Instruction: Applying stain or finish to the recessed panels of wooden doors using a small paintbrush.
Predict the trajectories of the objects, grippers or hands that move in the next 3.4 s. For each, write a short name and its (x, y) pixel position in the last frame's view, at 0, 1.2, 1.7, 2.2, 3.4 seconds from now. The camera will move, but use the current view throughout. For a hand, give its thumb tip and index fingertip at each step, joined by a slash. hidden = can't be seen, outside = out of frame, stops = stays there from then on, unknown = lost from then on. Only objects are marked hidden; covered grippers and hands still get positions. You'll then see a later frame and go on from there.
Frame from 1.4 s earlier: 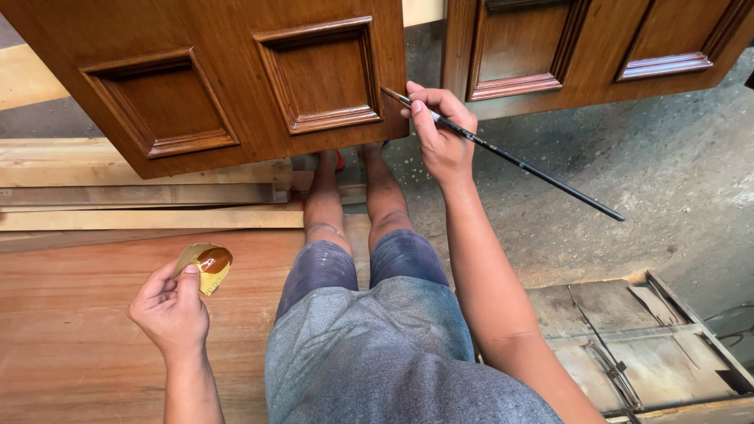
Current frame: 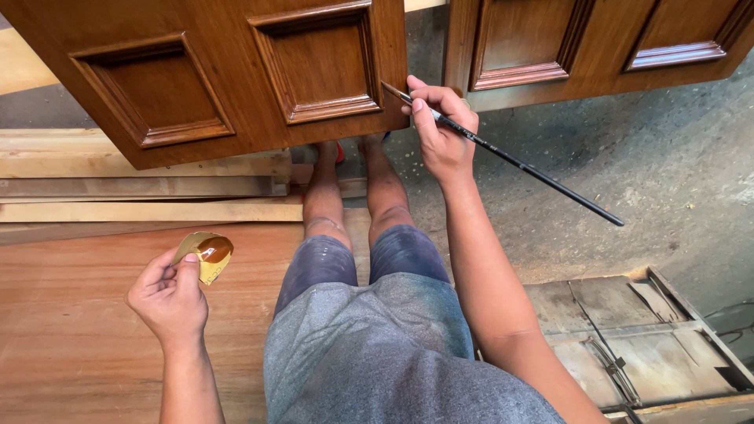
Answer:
long black-handled paintbrush: (502, 153) (504, 165) (508, 177) (497, 193) (253, 205)
small yellow makeshift stain cup: (207, 254) (217, 253) (217, 254) (237, 255) (148, 228)
left hand: (190, 255)/(183, 248) (198, 254)/(194, 244) (199, 253)/(195, 244) (218, 261)/(214, 250) (128, 231)/(127, 221)
right hand: (417, 99)/(411, 98) (420, 113)/(413, 114) (424, 126)/(417, 128) (394, 145)/(402, 138) (178, 155)/(191, 153)

